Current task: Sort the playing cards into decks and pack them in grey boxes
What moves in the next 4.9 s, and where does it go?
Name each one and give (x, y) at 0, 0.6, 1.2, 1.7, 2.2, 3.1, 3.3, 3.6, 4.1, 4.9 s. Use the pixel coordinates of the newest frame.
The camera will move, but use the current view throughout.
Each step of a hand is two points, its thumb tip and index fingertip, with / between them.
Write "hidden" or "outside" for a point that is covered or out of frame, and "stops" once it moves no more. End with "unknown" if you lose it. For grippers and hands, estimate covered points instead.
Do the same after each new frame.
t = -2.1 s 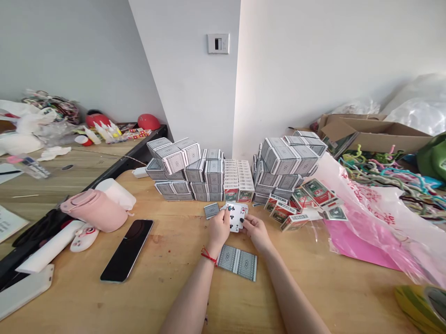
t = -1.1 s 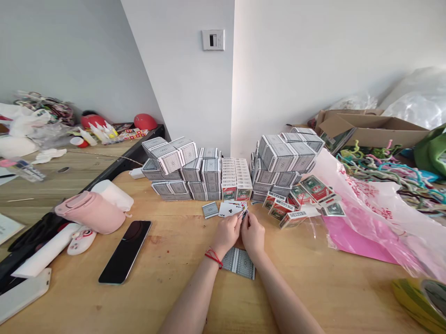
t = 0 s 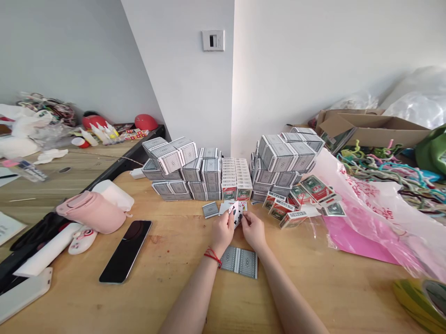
three of clubs playing card: (236, 216) (235, 219) (236, 219) (234, 221) (233, 226) (232, 221) (233, 213) (235, 213) (233, 217) (238, 221)
left hand: (233, 215)/(234, 217) (230, 213)/(228, 226) (233, 214)/(231, 225) (234, 212)/(238, 216) (239, 214)/(239, 214) (233, 210)/(235, 211) (227, 209)/(230, 208) (228, 209)/(227, 205) (227, 210)/(227, 205) (232, 214)/(233, 211)
right hand: (241, 216)/(238, 215) (241, 217)/(236, 220) (239, 215)/(236, 222) (237, 217)/(236, 226) (233, 223)/(233, 231) (233, 221)/(233, 232) (240, 216)/(239, 226) (241, 216)/(238, 226) (239, 218)/(240, 229) (244, 215)/(241, 219)

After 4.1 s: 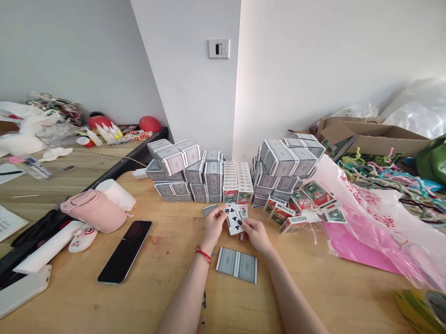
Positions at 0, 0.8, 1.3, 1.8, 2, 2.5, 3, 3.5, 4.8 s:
three of clubs playing card: (234, 220) (238, 224) (240, 222) (238, 224) (238, 226) (238, 223) (237, 224) (237, 227) (235, 232)
left hand: (228, 213)/(228, 208) (233, 217)/(234, 214) (231, 213)/(236, 217) (231, 217)/(235, 214) (232, 217)/(236, 213) (233, 216)/(236, 213) (232, 217)/(234, 216) (230, 218)/(233, 215) (236, 219)/(240, 220)
right hand: (240, 222)/(241, 232) (245, 218)/(242, 223) (245, 216)/(243, 217) (243, 219)/(243, 220) (244, 220)/(243, 215) (245, 218)/(246, 216) (244, 219)/(245, 215) (243, 220)/(242, 216) (242, 222)/(240, 220)

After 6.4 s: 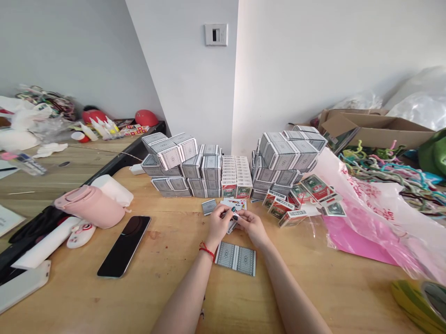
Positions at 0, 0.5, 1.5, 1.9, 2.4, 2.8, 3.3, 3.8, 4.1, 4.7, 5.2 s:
three of clubs playing card: (231, 223) (234, 223) (236, 216) (238, 213) (235, 215) (236, 220) (235, 217) (237, 217) (235, 216) (234, 219) (235, 222)
left hand: (232, 211)/(233, 215) (234, 213)/(236, 217) (235, 211)/(232, 206) (233, 214)/(232, 216) (229, 211)/(232, 206) (232, 211)/(235, 208) (229, 209)/(229, 216) (231, 213)/(235, 210) (229, 213)/(233, 211) (227, 214)/(232, 212) (231, 214)/(231, 214)
right hand: (237, 217)/(235, 216) (235, 219)/(236, 223) (241, 213)/(238, 211) (245, 211)/(244, 209) (242, 213)/(241, 212) (238, 215)/(236, 215) (239, 213)/(239, 214) (242, 211)/(242, 212) (241, 213)/(241, 209) (240, 215)/(239, 211) (238, 216)/(240, 217)

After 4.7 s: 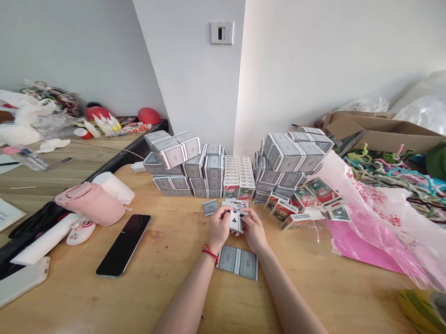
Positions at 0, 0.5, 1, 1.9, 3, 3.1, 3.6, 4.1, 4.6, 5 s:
three of clubs playing card: (236, 221) (236, 223) (236, 222) (238, 222) (238, 223) (237, 223) (237, 222) (236, 221) (237, 220) (242, 209)
left hand: (229, 215)/(234, 213) (233, 215)/(232, 215) (232, 217)/(232, 209) (236, 213)/(235, 221) (234, 214)/(234, 223) (233, 213)/(233, 222) (235, 211)/(234, 221) (233, 212)/(235, 220) (233, 210)/(233, 221) (235, 211)/(237, 212)
right hand: (242, 217)/(241, 212) (240, 217)/(242, 218) (241, 213)/(239, 216) (241, 215)/(242, 218) (241, 216)/(242, 223) (241, 215)/(243, 222) (241, 212)/(237, 223) (241, 214)/(239, 227) (242, 214)/(238, 223) (250, 209)/(244, 214)

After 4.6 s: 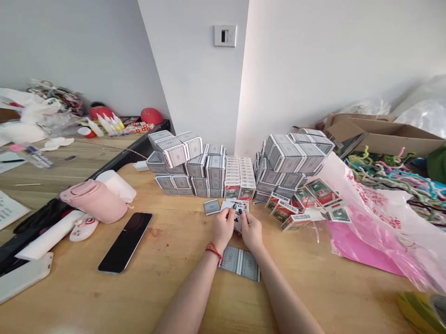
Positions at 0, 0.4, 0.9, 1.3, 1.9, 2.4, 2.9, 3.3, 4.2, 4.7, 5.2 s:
three of clubs playing card: (238, 220) (243, 209) (236, 216) (240, 217) (239, 219) (239, 220) (237, 219) (238, 217) (240, 224) (244, 219) (238, 213)
left hand: (233, 210)/(233, 220) (236, 211)/(238, 211) (233, 209)/(236, 209) (238, 213)/(239, 207) (234, 211)/(236, 217) (232, 211)/(234, 219) (233, 211)/(234, 220) (235, 213)/(236, 220) (238, 213)/(238, 222) (240, 214)/(237, 225) (231, 208)/(233, 214)
right hand: (242, 213)/(238, 223) (251, 209)/(245, 214) (240, 214)/(239, 208) (246, 212)/(244, 217) (245, 212)/(244, 221) (243, 215)/(244, 225) (241, 217)/(242, 227) (243, 215)/(244, 225) (243, 213)/(241, 219) (251, 212)/(249, 213) (243, 214)/(244, 225)

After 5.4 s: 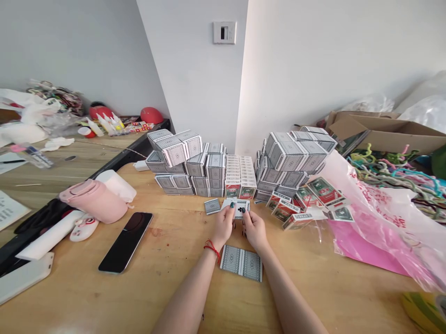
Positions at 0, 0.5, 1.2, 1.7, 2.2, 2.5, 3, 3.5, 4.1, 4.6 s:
left hand: (233, 207)/(235, 218) (240, 214)/(238, 224) (236, 212)/(237, 207) (234, 210)/(236, 202) (232, 209)/(231, 206) (229, 208)/(230, 208) (238, 215)/(247, 206) (236, 210)/(240, 208) stops
right hand: (245, 212)/(245, 224) (244, 213)/(247, 226) (248, 213)/(243, 213) (245, 215)/(242, 207) (248, 215)/(244, 207) (248, 213)/(245, 208) (245, 215)/(242, 212) stops

